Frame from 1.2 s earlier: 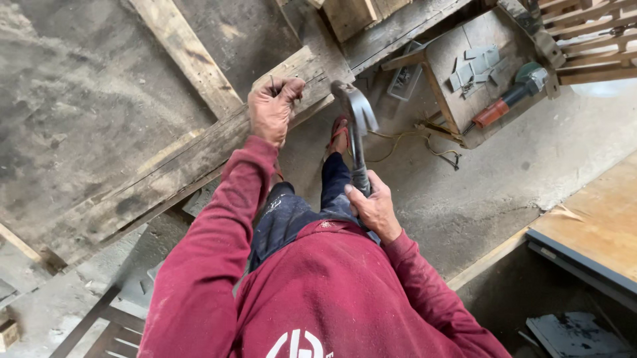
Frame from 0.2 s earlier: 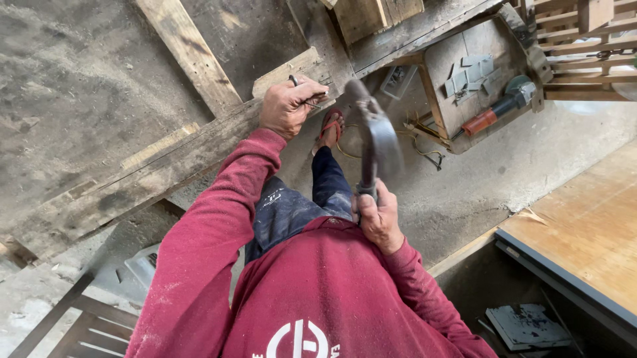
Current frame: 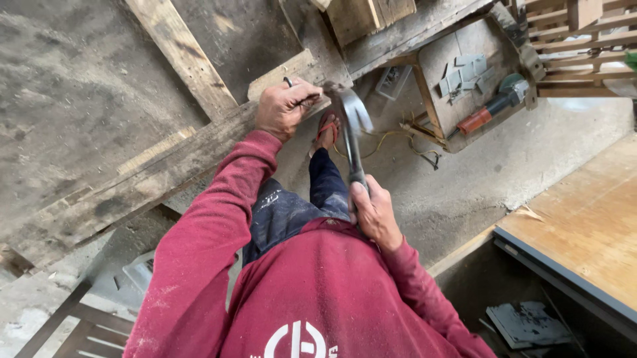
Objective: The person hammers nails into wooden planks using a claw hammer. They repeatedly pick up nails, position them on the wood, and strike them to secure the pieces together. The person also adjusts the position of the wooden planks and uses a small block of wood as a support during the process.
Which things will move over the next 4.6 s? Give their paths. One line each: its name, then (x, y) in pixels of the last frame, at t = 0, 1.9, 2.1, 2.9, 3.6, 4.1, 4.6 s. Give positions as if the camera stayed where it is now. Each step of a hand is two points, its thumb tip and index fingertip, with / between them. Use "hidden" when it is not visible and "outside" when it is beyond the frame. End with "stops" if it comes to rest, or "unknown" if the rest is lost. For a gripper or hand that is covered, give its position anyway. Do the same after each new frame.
claw hammer with black grip: (353, 149) (412, 141) (337, 141) (349, 145) (322, 140) (317, 152) (342, 129)
small bunch of dark nails: (289, 83) (266, 73) (247, 75) hidden hidden hidden (217, 56)
left hand: (319, 98)/(320, 89) (274, 58)/(268, 64) (261, 58)/(257, 64) (252, 74)/(245, 79) (256, 61)/(246, 60) (255, 59)/(242, 60) (231, 46)/(230, 52)
right hand: (355, 185)/(352, 192) (360, 190)/(350, 176) (344, 174)/(344, 182) (355, 182)/(360, 175) (374, 128)/(362, 104) (364, 149)/(357, 125) (360, 167)/(369, 155)

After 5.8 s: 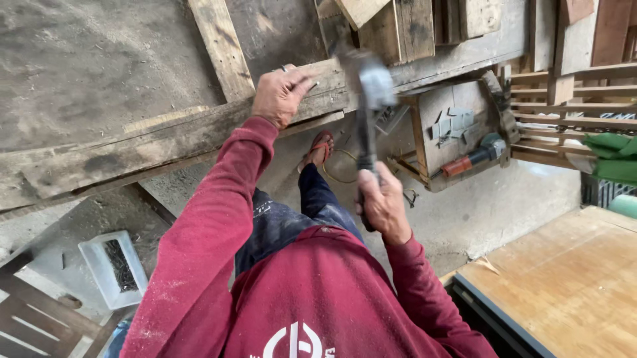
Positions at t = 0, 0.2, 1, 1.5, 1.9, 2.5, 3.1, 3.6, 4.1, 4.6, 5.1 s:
claw hammer with black grip: (366, 134) (420, 160) (472, 84) (360, 121) (332, 61) (271, 46) stops
long weathered plank with dark stain: (189, 134) (189, 134) (189, 134) (189, 134) (189, 134) (189, 134) (189, 134) (189, 134) (189, 134) (189, 134) (206, 141)
small pale wood block: (166, 118) (166, 118) (166, 118) (166, 118) (166, 118) (166, 118) (166, 118) (166, 118) (166, 118) (166, 118) (159, 138)
short grey wood block: (25, 171) (25, 171) (25, 171) (25, 171) (25, 171) (25, 171) (25, 171) (25, 171) (39, 186) (58, 173) (36, 177)
small bunch of dark nails: (260, 62) (264, 63) (257, 59) (260, 54) (188, 144) (115, 233) hidden hidden hidden hidden hidden
left hand: (306, 77)/(310, 66) (274, 56)/(272, 47) (270, 57)/(269, 55) (271, 59)/(271, 51) (238, 75)/(249, 85) (88, 233)/(96, 229) (79, 225)/(85, 224) outside outside (9, 222)/(29, 218) (80, 211)/(23, 171)
right hand: (365, 175)/(360, 177) (366, 175)/(356, 177) (419, 155)/(403, 161) (352, 163)/(349, 174) (340, 111)/(352, 99) (222, 165)/(216, 154) (190, 187)/(201, 153) (169, 203)/(176, 171) (89, 209)/(86, 214) (193, 197)/(200, 165) (184, 173)/(175, 122)

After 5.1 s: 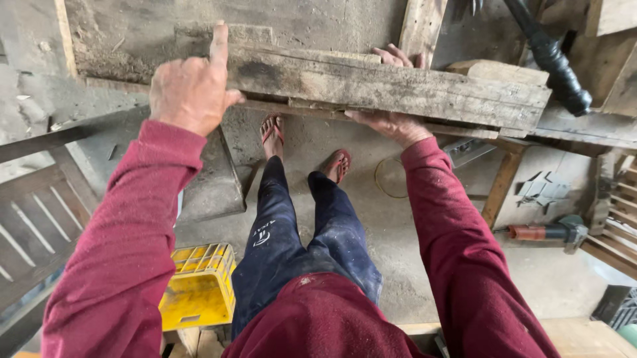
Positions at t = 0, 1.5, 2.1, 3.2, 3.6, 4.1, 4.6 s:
long weathered plank with dark stain: (383, 87) (365, 89) (366, 83) (360, 75) (344, 71) (337, 72) (332, 69)
small pale wood block: (340, 60) (335, 43) stops
short grey wood block: (227, 38) (228, 43) (226, 99) (219, 34) stops
left hand: (244, 101)/(220, 23) (147, 78)/(152, 77) (147, 83)/(132, 59) (166, 93)/(137, 42) (150, 73)/(137, 66) (143, 71)/(136, 65) (139, 72)/(138, 68)
right hand: (347, 112)/(376, 51) (273, 99)/(266, 89) (247, 112)/(247, 62) (242, 107)/(258, 73) (244, 107)/(253, 67) (235, 105)/(253, 68) (243, 97)/(251, 75)

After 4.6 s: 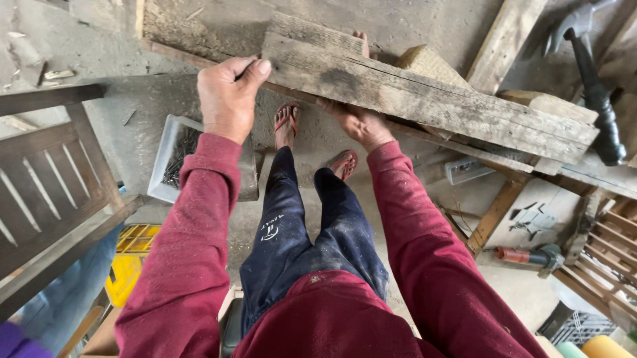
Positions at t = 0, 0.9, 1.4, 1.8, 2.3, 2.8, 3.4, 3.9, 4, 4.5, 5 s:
claw hammer with black grip: (589, 78) (589, 78) (589, 78) (601, 91) (577, 87) (592, 89) (454, 138) (371, 122) (379, 115) (387, 133) (363, 138)
small bunch of dark nails: hidden hidden (309, 149) (448, 176) (282, 102) (287, 72) hidden hidden hidden (230, 60) (254, 61)
left hand: (269, 63)/(262, 57) (249, 60)/(253, 61) (296, 105)/(312, 101) (429, 142)/(440, 153) (296, 84)/(294, 82) (293, 65)/(287, 61) (303, 67)/(297, 63) (295, 68)/(290, 64) (295, 69)/(291, 63) (245, 56)/(242, 49) (269, 58)/(258, 58)
right hand: (324, 101)/(331, 79) (330, 109)/(343, 95) (357, 156)/(361, 134) (628, 130)/outside (622, 125)/(616, 110) (597, 136)/(613, 108) (447, 190)/(446, 177) (378, 172)/(386, 162) (380, 173)/(389, 163) (388, 184)/(390, 183) (362, 180)/(369, 174)

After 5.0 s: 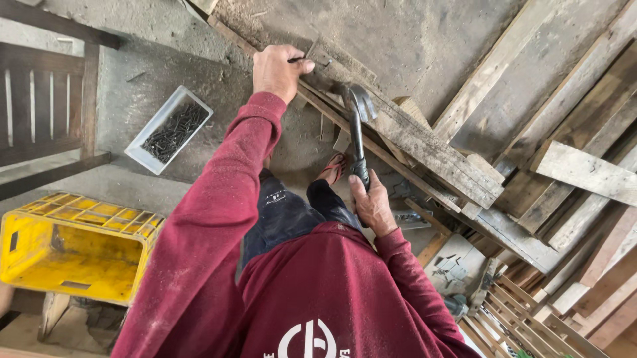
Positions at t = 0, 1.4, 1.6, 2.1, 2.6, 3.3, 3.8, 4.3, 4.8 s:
claw hammer with black grip: (358, 147) (359, 157) (375, 152) (373, 147) (373, 155) (377, 135) (398, 122) (434, 128) (471, 130)
long weathered plank with dark stain: (403, 129) (400, 136) (404, 140) (409, 138) (410, 140) (405, 140) (401, 135) (397, 136) (395, 137)
left hand: (310, 61)/(300, 59) (311, 44)/(300, 63) (307, 58)/(300, 53) (304, 88)/(321, 55) (302, 34)/(294, 49) (287, 51)/(280, 53) (286, 50)/(281, 53) (282, 47)/(282, 57) (284, 44)/(289, 56)
right hand: (351, 178)/(355, 178) (367, 191)/(375, 182) (374, 183)/(373, 180) (372, 181)/(372, 181) (373, 185)/(371, 182) (383, 151)/(382, 152) (395, 146)/(391, 148) (396, 149)/(389, 150) (408, 148)/(398, 139)

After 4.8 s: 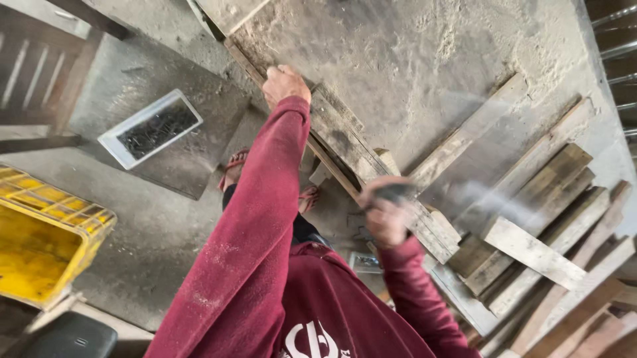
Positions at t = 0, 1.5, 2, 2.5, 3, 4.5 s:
claw hammer with black grip: (438, 179) (352, 209) (351, 213) (357, 212) (354, 201) (416, 204)
long weathered plank with dark stain: (373, 171) (403, 189) stops
small bunch of dark nails: hidden (337, 132) (365, 147) (360, 110) (355, 68) (360, 77)
left hand: (282, 69)/(285, 80) (343, 127)/(348, 132) (367, 154)/(366, 150) (363, 151)/(369, 146) (370, 70)/(368, 59) (377, 69)/(369, 76)
right hand: (381, 187)/(373, 176) (339, 233)/(332, 230) (342, 235)/(336, 237) (347, 242)/(343, 244) (344, 231)/(338, 236) (400, 236)/(395, 237)

